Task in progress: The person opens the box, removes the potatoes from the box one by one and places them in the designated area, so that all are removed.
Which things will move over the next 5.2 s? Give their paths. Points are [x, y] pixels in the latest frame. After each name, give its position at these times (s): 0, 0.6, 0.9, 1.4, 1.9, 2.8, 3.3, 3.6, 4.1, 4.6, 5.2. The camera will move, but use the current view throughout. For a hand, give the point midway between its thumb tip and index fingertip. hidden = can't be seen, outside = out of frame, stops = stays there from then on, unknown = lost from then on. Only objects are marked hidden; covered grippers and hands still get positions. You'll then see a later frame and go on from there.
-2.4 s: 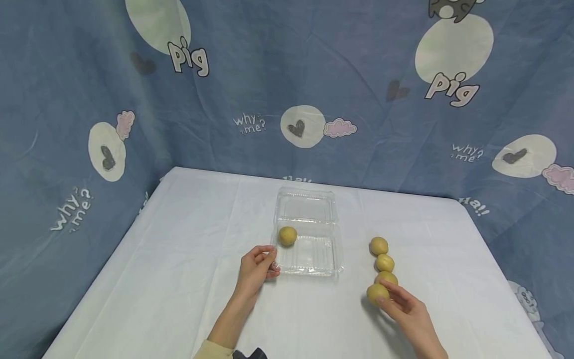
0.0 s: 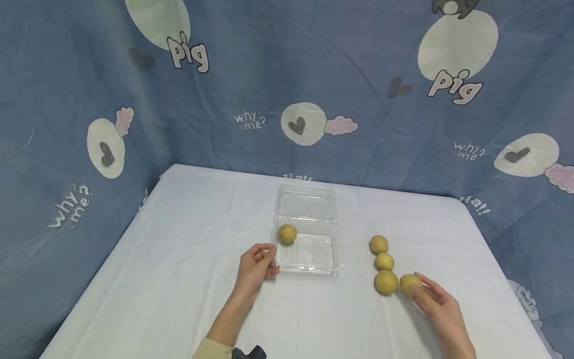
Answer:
yellow potato: [410, 285] [407, 276] [405, 273] stops
right hand: [402, 276] [399, 268] [397, 266] [394, 265] [398, 265] [403, 268] [407, 287] [403, 289] [395, 286] [386, 285] [373, 279]

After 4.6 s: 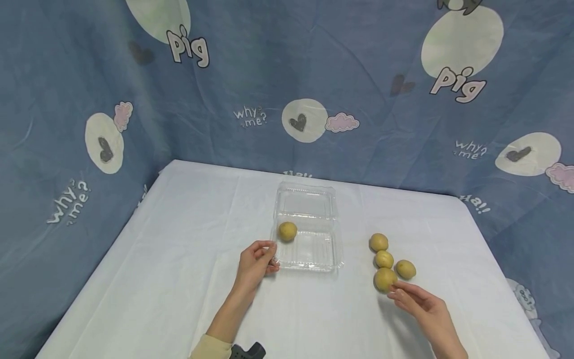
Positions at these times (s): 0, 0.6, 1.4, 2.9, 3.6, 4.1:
right hand: [385, 284] [373, 277] [359, 267] [308, 245] [294, 234] [287, 228]

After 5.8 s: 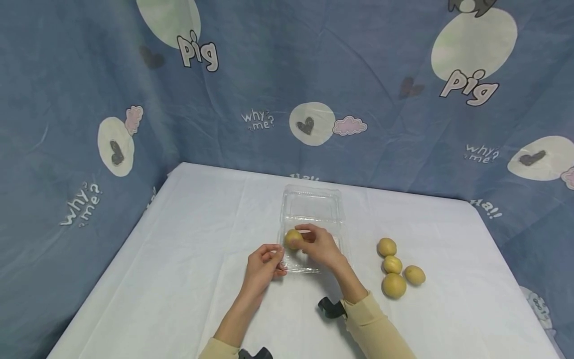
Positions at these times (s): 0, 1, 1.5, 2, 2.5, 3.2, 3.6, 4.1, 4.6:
yellow potato: [294, 239] [303, 237] [315, 243] [318, 244] [322, 248] [332, 253] [338, 256] [345, 259] [350, 264]
right hand: [285, 234] [296, 233] [308, 239] [310, 242] [315, 244] [325, 248] [330, 252] [336, 255] [342, 259]

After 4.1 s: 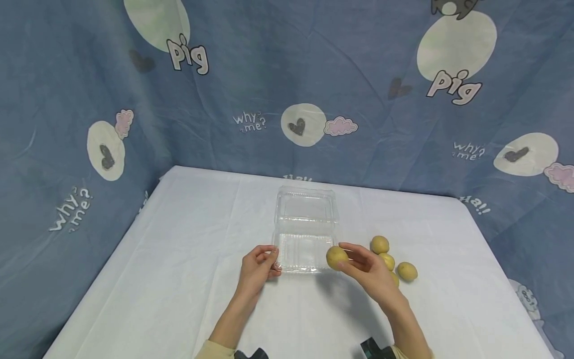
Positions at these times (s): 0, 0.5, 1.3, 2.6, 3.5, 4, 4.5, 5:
yellow potato: [337, 257] [342, 262] [349, 272] [372, 291] [397, 296] [413, 291] [412, 288] [409, 288]
right hand: [329, 254] [335, 257] [343, 268] [366, 285] [391, 289] [407, 286] [406, 281] [402, 281]

